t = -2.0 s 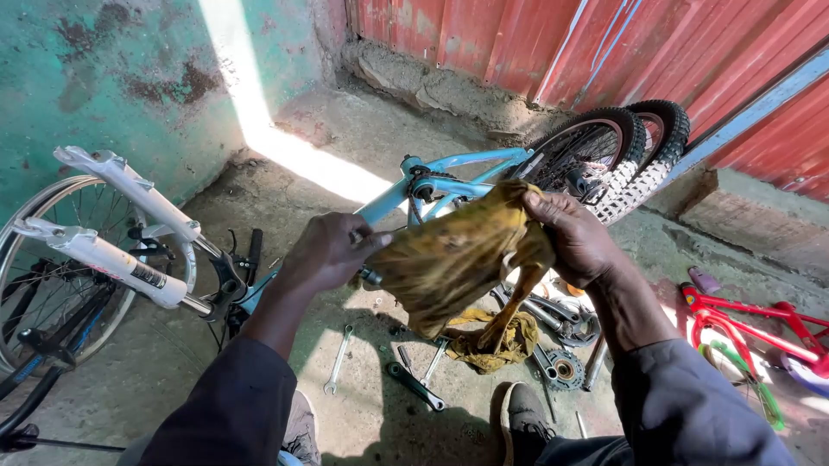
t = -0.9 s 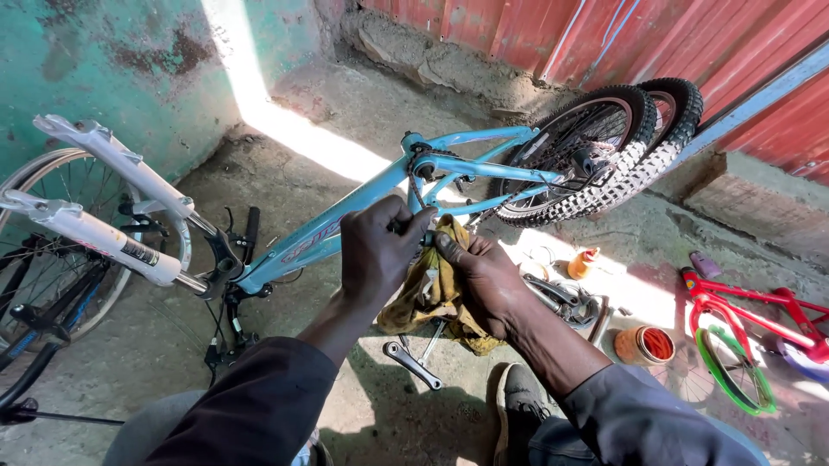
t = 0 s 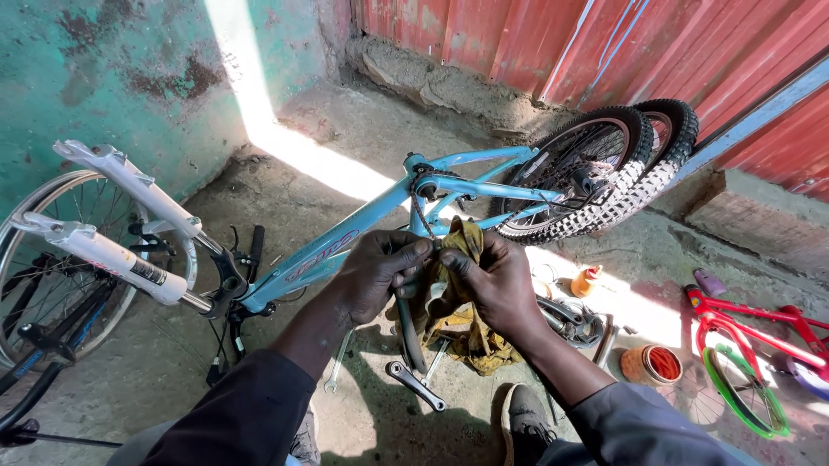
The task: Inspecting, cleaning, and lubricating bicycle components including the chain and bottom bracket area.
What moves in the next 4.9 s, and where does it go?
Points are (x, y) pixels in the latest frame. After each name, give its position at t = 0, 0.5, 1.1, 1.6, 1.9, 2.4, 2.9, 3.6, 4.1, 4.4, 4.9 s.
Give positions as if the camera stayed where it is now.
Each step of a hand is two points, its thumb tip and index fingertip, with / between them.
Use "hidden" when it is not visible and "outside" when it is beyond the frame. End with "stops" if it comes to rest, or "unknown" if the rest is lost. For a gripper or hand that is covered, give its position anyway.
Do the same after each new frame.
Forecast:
dirty yellow rag: (464, 285) (448, 289) (442, 333) (500, 322) (569, 203) (494, 263) (594, 269) (714, 455) hidden hidden hidden
crank puller with black handle: (408, 311) (410, 321) (418, 296) (424, 275) (454, 302) (454, 267) (404, 285) (425, 293) (392, 279) (379, 283) (381, 282)
small threaded metal sleeve: hidden hidden hidden (446, 263) (454, 245) (469, 213) (447, 254) (464, 260) (436, 250) (429, 246) (426, 250)
left hand: (424, 239)/(428, 250) (427, 240)/(428, 264) (444, 273)/(449, 267) (441, 273)/(435, 264) (472, 303)/(476, 296) (450, 219)/(465, 224) (443, 246)/(442, 253) (456, 258)/(450, 269) (402, 208)/(410, 241) (389, 230)/(393, 241) (408, 256)/(408, 249)
right hand: (441, 255)/(461, 272) (452, 266)/(446, 255) (453, 262)/(445, 278) (532, 222)/(521, 253) (671, 157)/(609, 168) (479, 316)/(475, 257) (624, 255)/(628, 277) (707, 397)/(692, 373) (427, 265)/(424, 248) (423, 262)/(416, 246) (420, 266)/(421, 242)

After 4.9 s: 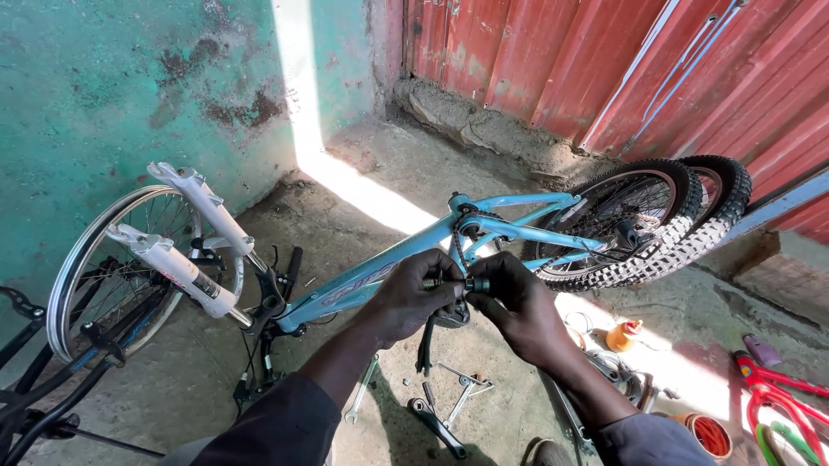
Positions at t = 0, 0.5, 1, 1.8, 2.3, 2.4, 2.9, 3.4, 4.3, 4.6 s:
crank puller with black handle: (433, 311) (456, 354) (451, 366) (440, 332) (450, 308) (446, 314) (453, 308) (454, 300) (401, 352) (440, 288)
small threaded metal sleeve: (478, 283) (461, 304) (461, 330) (464, 334) (467, 320) (468, 327) (471, 328) hidden hidden hidden
left hand: (459, 288)/(459, 282) (465, 272)/(468, 284) (465, 285)/(462, 296) (459, 285)/(449, 296) (456, 271)/(445, 282) (452, 270)/(442, 282) (462, 263)/(452, 275) (465, 260)/(455, 274) (451, 277)/(444, 283) (458, 270)/(453, 283)
right hand: (472, 298)/(474, 276) (454, 330)/(457, 293) (464, 354)/(460, 325) (462, 350)/(467, 336) (468, 322)/(458, 331) (454, 339)/(459, 319) (460, 335)/(464, 312) (481, 319)/(469, 322) (453, 372)/(454, 378) (432, 396)/(447, 387)

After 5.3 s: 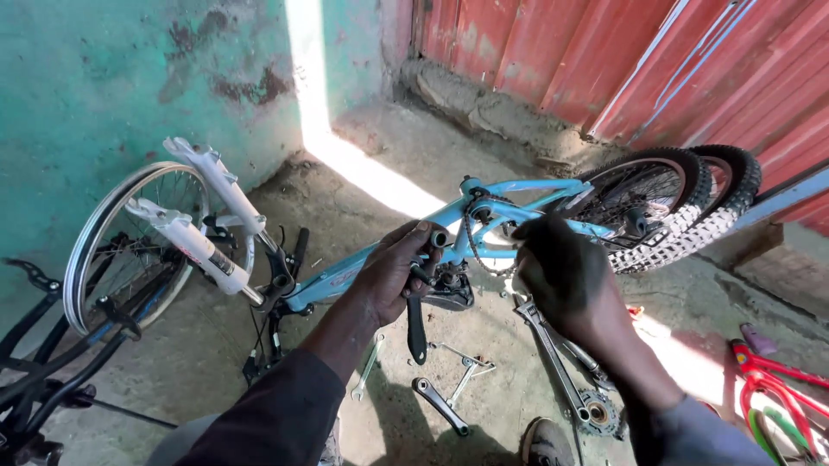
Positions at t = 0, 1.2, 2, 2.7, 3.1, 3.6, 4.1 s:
crank puller with black handle: (416, 311) (431, 300) (438, 318) (435, 303) (435, 307) (436, 304) (445, 300)
small threaded metal sleeve: (439, 238) hidden (473, 260) (450, 244) (462, 249) (456, 254) (473, 248)
thin metal pick: hidden (461, 272) (499, 242) (485, 250) (487, 254) (473, 270) (484, 275)
left hand: (424, 225)/(440, 236) (446, 239)/(453, 239) (460, 250)/(473, 261) (438, 227)/(455, 233) (449, 232)/(460, 241) (448, 234)/(458, 240) (468, 252)/(480, 236)
right hand: (519, 266)/(516, 243) (482, 277)/(470, 283) (479, 275)/(481, 251) (514, 271)/(509, 265) (508, 272)/(504, 276) (489, 293)/(479, 286) (505, 288)/(500, 300)

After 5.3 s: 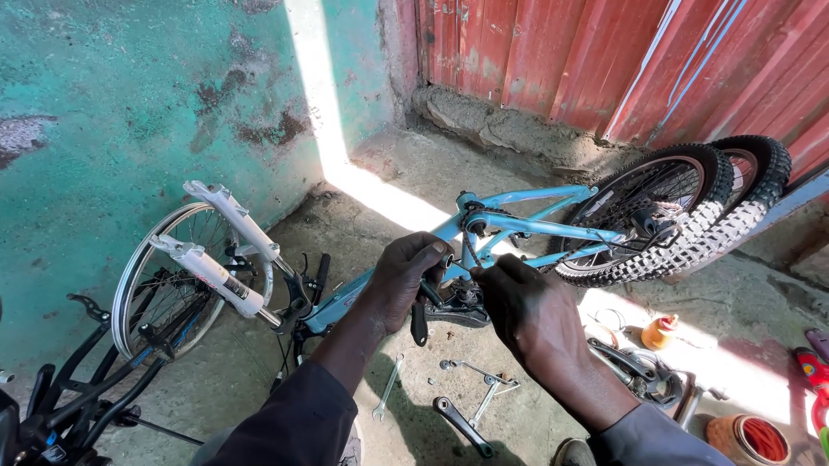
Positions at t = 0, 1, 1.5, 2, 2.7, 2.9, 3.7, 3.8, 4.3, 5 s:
crank puller with black handle: (421, 312) (436, 314) (439, 303) (423, 303) (433, 301) (433, 303) (430, 302) (429, 299) (433, 315) (432, 327)
thin metal pick: (461, 268) (470, 261) (466, 275) (472, 265) (464, 274) (473, 265) (469, 277) (471, 271) (470, 261) (487, 272)
left hand: (438, 242)/(448, 251) (451, 248)/(453, 258) (442, 250)/(455, 243) (440, 252)/(456, 250) (440, 246)/(455, 247) (445, 253)/(461, 247) (443, 254)/(459, 253) (445, 257)/(459, 250) (442, 250)/(457, 266) (463, 317)/(454, 300)
right hand: (484, 286)/(479, 288) (495, 280)/(485, 265) (484, 291)/(473, 289) (497, 286)/(495, 277) (482, 285)/(474, 286) (488, 281)/(485, 273) (486, 287)/(480, 286) (487, 285)/(480, 286) (487, 279)/(480, 278) (501, 286)/(499, 282)

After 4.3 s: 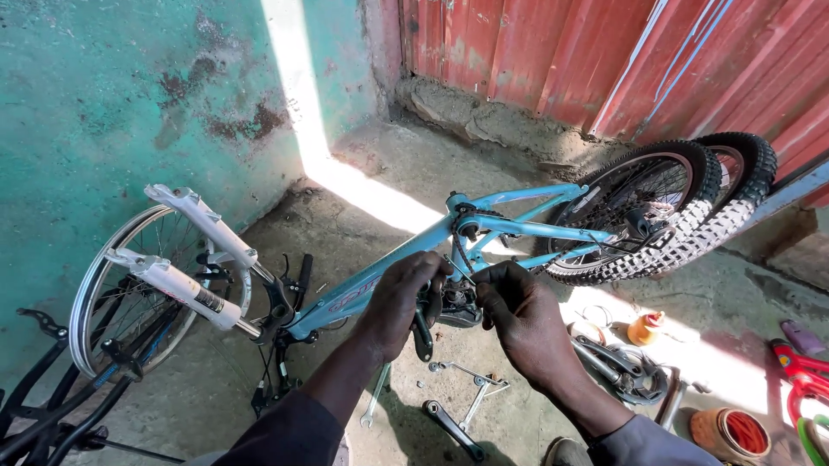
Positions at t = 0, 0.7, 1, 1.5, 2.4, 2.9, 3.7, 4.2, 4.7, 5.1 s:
crank puller with black handle: (422, 331) (420, 339) (429, 343) (438, 356) (441, 389) (442, 330) (420, 349) (428, 349) (429, 356) (434, 353)
small threaded metal sleeve: hidden hidden hidden hidden hidden (477, 374) (466, 320) (467, 320) (472, 330) (484, 335)
thin metal pick: (461, 273) (479, 283) hidden hidden hidden hidden hidden hidden hidden hidden
left hand: (432, 261)/(447, 278) (454, 329)/(443, 309) (441, 323)/(442, 309) (462, 312)/(456, 327) (460, 317)/(454, 326) (454, 336)/(453, 318) (451, 318)/(446, 310) (456, 322)/(454, 311) (458, 329)/(455, 320) (463, 332)/(458, 325)
right hand: (480, 293)/(472, 291) (494, 299)/(492, 294) (500, 331)/(499, 315) (497, 356)/(507, 325) (492, 336)/(503, 341) (486, 377)/(482, 372) (478, 319)/(477, 318) (474, 326)/(476, 315) (481, 317)/(484, 343) (494, 305)/(481, 359)

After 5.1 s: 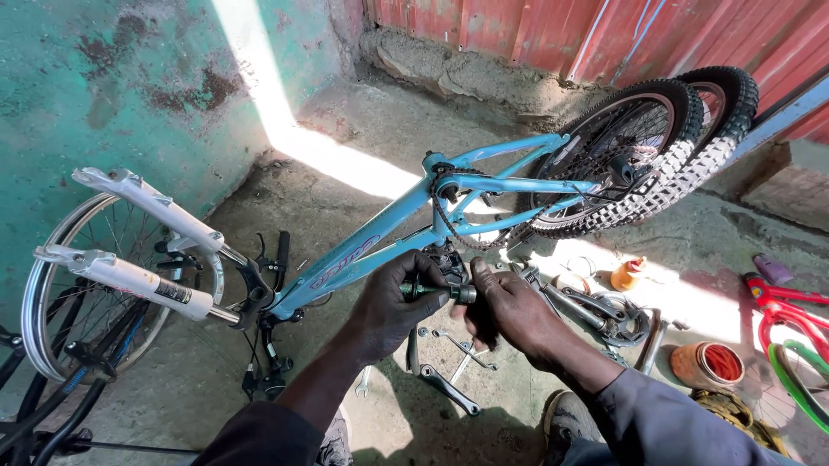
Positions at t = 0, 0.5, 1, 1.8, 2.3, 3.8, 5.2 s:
crank puller with black handle: (414, 317) (407, 320) (403, 317) (435, 308) (419, 313) (448, 363) (424, 342)
small threaded metal sleeve: (465, 294) (452, 284) (450, 282) (465, 285) (457, 282) hidden hidden
left hand: (443, 293)/(437, 285) (433, 284)/(428, 277) (432, 281)/(428, 275) (434, 323)/(423, 256) (426, 285)/(433, 287) (422, 323)/(406, 303) (376, 251)/(359, 248)
right hand: (474, 262)/(464, 319) (462, 272)/(465, 304) (456, 281)/(461, 297) (465, 269)/(471, 302) (450, 293)/(455, 274) (447, 390)/(470, 382) (514, 267)/(522, 263)

